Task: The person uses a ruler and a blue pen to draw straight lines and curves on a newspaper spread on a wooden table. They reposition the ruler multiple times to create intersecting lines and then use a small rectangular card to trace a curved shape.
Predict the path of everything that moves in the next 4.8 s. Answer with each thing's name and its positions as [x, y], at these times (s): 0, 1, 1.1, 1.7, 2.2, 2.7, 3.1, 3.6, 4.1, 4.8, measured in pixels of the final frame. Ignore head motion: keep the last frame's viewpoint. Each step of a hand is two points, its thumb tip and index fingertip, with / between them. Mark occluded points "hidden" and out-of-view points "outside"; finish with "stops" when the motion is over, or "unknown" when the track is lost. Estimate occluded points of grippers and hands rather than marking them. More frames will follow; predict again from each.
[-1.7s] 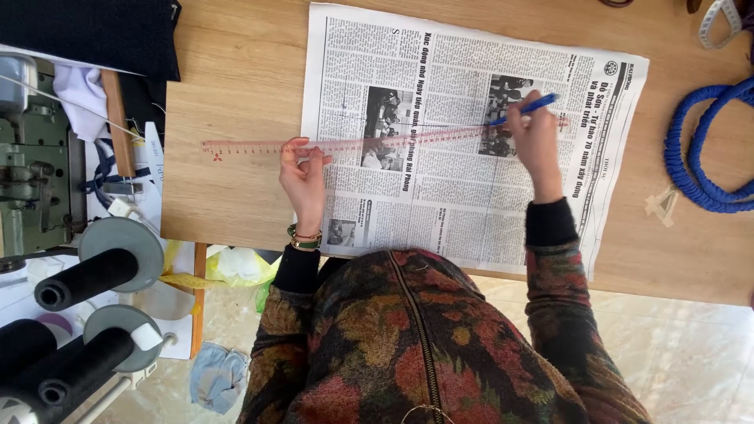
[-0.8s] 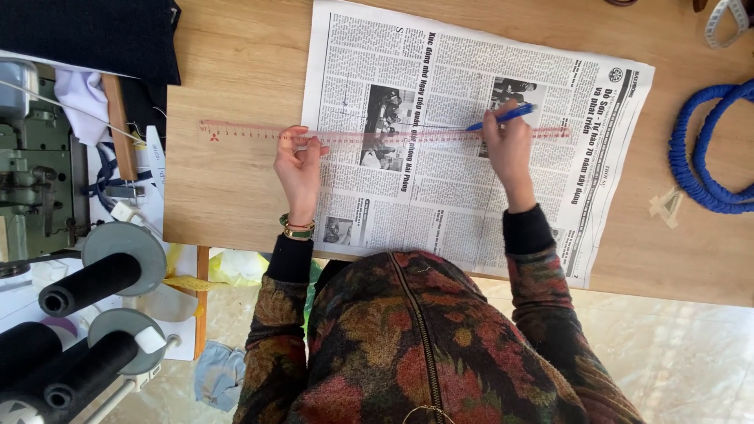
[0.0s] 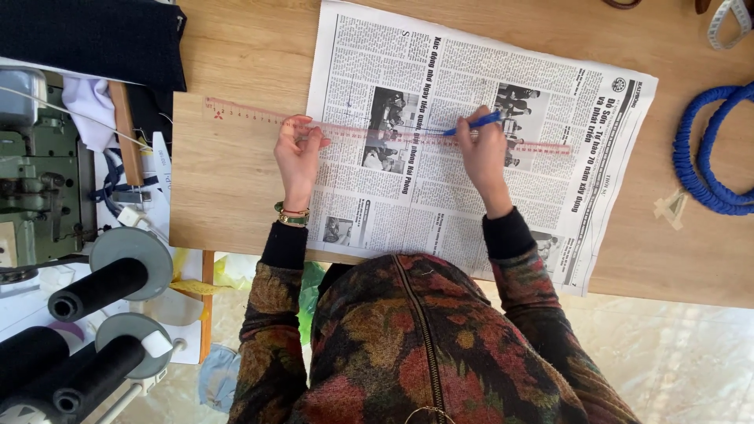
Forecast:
clear ruler with red markings: [388, 138] [385, 133] [385, 135] [351, 128] [349, 126] [349, 126] [350, 131] [352, 132] [350, 130] [348, 126]
blue ballpoint pen: [472, 124] [452, 126] [428, 122] [439, 122] [424, 122] [434, 120] [450, 118] [451, 120] [425, 122] [434, 126]
left hand: [318, 131]/[311, 120] [317, 121]/[309, 110] [317, 120]/[310, 110] [285, 115]/[279, 109] [286, 108]/[281, 103] [286, 110]/[280, 105] [284, 121]/[277, 116] [285, 123]/[279, 118] [285, 115]/[279, 110] [286, 110]/[282, 105]
right hand: [458, 122]/[462, 126] [435, 124]/[442, 127] [417, 119]/[421, 123] [428, 117]/[430, 124] [409, 120]/[413, 125] [421, 117]/[425, 124] [438, 115]/[441, 122] [439, 117]/[441, 124] [412, 122]/[417, 126] [421, 124]/[425, 130]

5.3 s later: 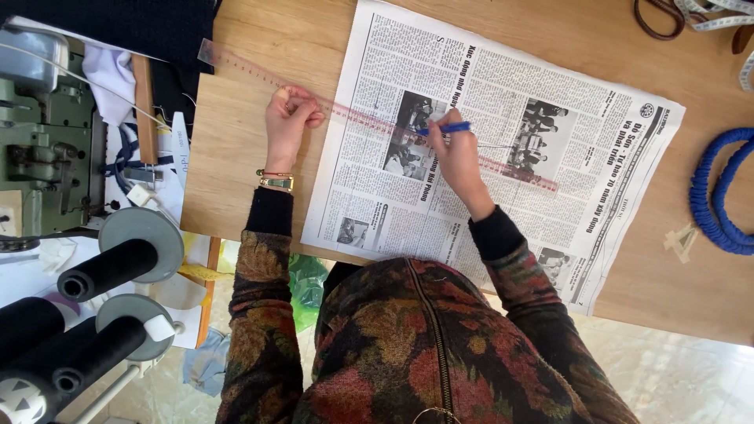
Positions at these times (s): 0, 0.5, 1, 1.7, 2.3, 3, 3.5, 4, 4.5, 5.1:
clear ruler with red markings: [373, 126] [375, 125] [375, 125] [377, 129] [379, 128] [380, 127] [390, 159] [385, 163] [382, 178] [299, 145]
blue ballpoint pen: [443, 128] [427, 121] [440, 117] [465, 136] [428, 121] [470, 128] [535, 157] [543, 156] [501, 184] [435, 221]
left hand: [314, 100]/[308, 95] [316, 101]/[309, 97] [314, 103]/[308, 99] [314, 109]/[308, 105] [316, 106]/[310, 102] [316, 106]/[309, 102] [316, 148]/[311, 145] [306, 151]/[304, 152] [299, 163]/[299, 160] [352, 184]/[361, 175]
right hand: [427, 125]/[433, 131] [410, 119]/[418, 124] [425, 113]/[425, 114] [446, 134]/[451, 135] [409, 120]/[417, 123] [452, 131]/[463, 132] [520, 152]/[520, 157] [539, 150]/[533, 145] [474, 192]/[487, 181] [410, 238]/[426, 229]

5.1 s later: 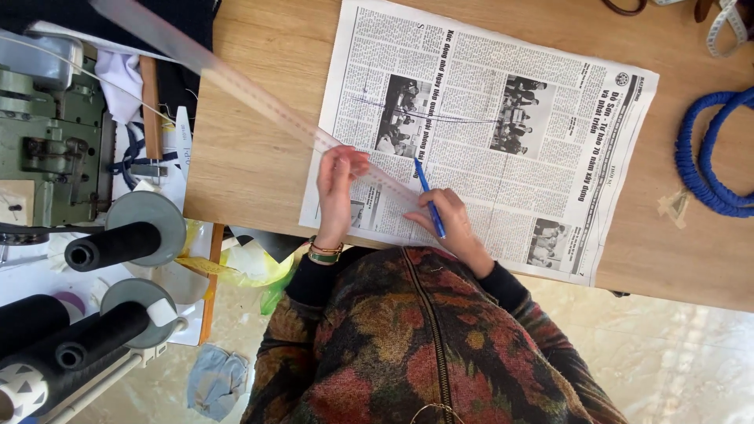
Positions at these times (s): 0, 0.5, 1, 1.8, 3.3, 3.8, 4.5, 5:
clear ruler with red markings: [295, 124] [274, 193] [321, 260] [322, 253] [322, 250] [310, 240] [247, 150] [379, 158]
blue ballpoint pen: [429, 197] [421, 198] [423, 201] [423, 200] [424, 199] [424, 202] [447, 183] [560, 124]
left hand: [345, 156]/[353, 148] [279, 232]/[264, 217] [323, 260]/[319, 241] [328, 255]/[320, 238] [327, 255]/[320, 237] [305, 246]/[296, 224] [272, 162]/[293, 155] [330, 152]/[332, 146]
right hand: [406, 216]/[420, 205] [400, 220]/[413, 205] [402, 223]/[413, 205] [404, 221]/[414, 204] [403, 222]/[412, 204] [402, 221]/[412, 204] [403, 197]/[426, 197] [544, 117]/[550, 106]

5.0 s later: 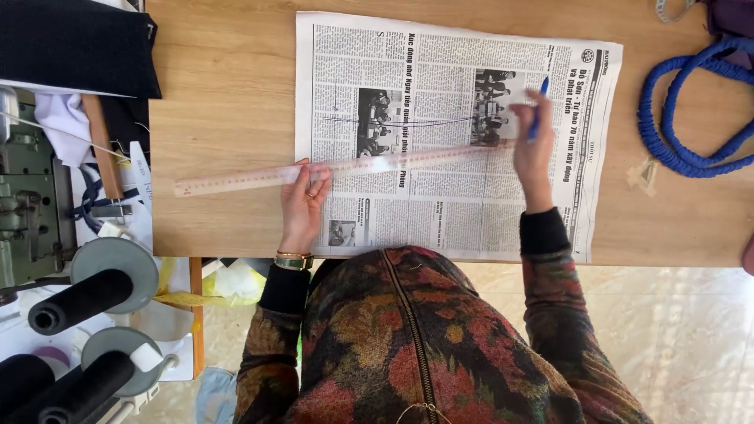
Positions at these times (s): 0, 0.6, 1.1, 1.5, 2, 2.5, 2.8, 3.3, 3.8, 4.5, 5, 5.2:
clear ruler with red markings: [359, 166] [352, 161] [361, 157] [374, 153] [365, 158] [353, 161] [352, 160] [351, 157] [353, 149] [357, 140] stops
blue ballpoint pen: [537, 108] [536, 90] [535, 88] [536, 88] [534, 88] [529, 90] [523, 95] [524, 93] [514, 97] [508, 97] [498, 101] [491, 102]
left hand: [307, 167]/[308, 161] [326, 166]/[317, 161] [332, 165]/[320, 161] [337, 168]/[325, 160] [339, 168]/[329, 162] [338, 165]/[329, 161] [340, 164]/[332, 157] [341, 160]/[332, 154] [339, 154]/[332, 149] [335, 148]/[327, 139] stops
right hand: [521, 104]/[525, 91] [510, 86]/[510, 95] [515, 84]/[512, 94] [519, 84]/[521, 95] [517, 84]/[519, 95] [512, 87]/[514, 97] [506, 92]/[511, 101] [507, 92]/[513, 102] [500, 98]/[499, 103] [492, 96]/[494, 103] [480, 100]/[481, 106] [472, 103]/[474, 107]

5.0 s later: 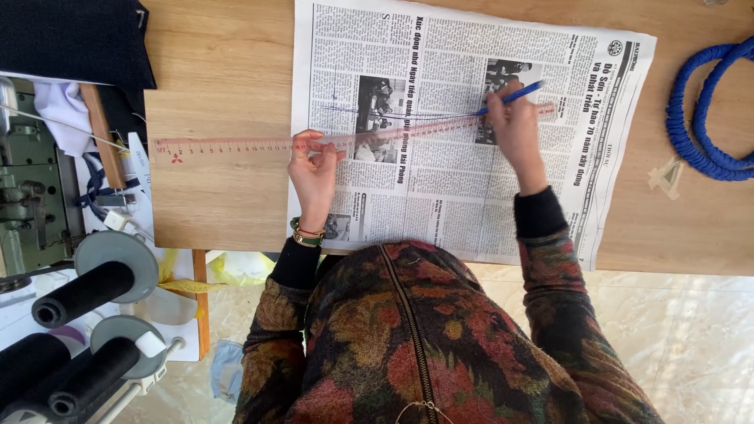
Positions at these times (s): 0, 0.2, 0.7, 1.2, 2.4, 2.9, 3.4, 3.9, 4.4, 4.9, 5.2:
clear ruler with red markings: [356, 139] [355, 138] [353, 134] [351, 130] [350, 121] [354, 120] [317, 120] [311, 113] [317, 115] [399, 172] [453, 213]
blue ballpoint pen: [508, 99] [500, 99] [500, 99] [493, 102] [427, 109] [391, 105] [441, 108] [394, 107] [343, 101] [465, 193] [494, 256]
left hand: [331, 147]/[322, 139] [329, 144]/[322, 135] [326, 140]/[318, 130] [325, 136]/[317, 124] [323, 122]/[315, 111] [324, 119]/[317, 109] [287, 120]/[274, 108] [288, 110]/[278, 103] [290, 111]/[279, 109] [346, 163]/[338, 156] [440, 223]/[446, 202]
right hand: [489, 97]/[489, 104] [480, 100]/[482, 104] [480, 99]/[483, 105] [473, 100]/[477, 107] [411, 105]/[416, 112] [371, 105]/[377, 109] [426, 103]/[428, 114] [377, 106]/[384, 111] [319, 105]/[324, 104] [434, 191]/[451, 186] [473, 242]/[488, 249]

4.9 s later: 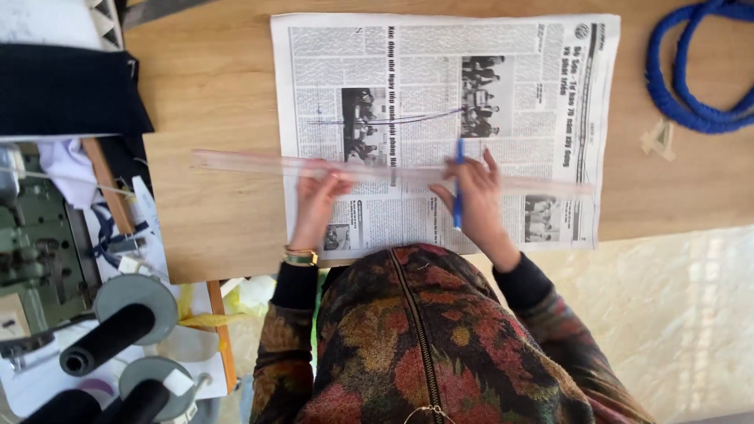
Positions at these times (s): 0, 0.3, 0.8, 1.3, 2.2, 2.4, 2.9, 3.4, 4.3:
clear ruler with red markings: [391, 173] [450, 206] [536, 293] [564, 291] [575, 289] [573, 285] [574, 281] [575, 282] [574, 276]
blue ballpoint pen: [458, 184] [497, 242] [545, 335] [579, 326] [590, 306] [586, 295] [586, 288] [587, 288] [632, 274]
left hand: [339, 172]/[331, 166] [438, 216]/[442, 196] [453, 227]/[462, 194] [526, 224]/[532, 209] [566, 218]/[580, 190] [567, 216]/[580, 189] [567, 215]/[576, 189] stops
right hand: [428, 186]/[443, 179] [474, 231]/[490, 236] [541, 314]/[545, 326] [572, 307]/[576, 319] [570, 289]/[584, 301] [562, 281]/[580, 290] [562, 276]/[582, 283] [562, 276]/[582, 281] [637, 268]/[633, 246]

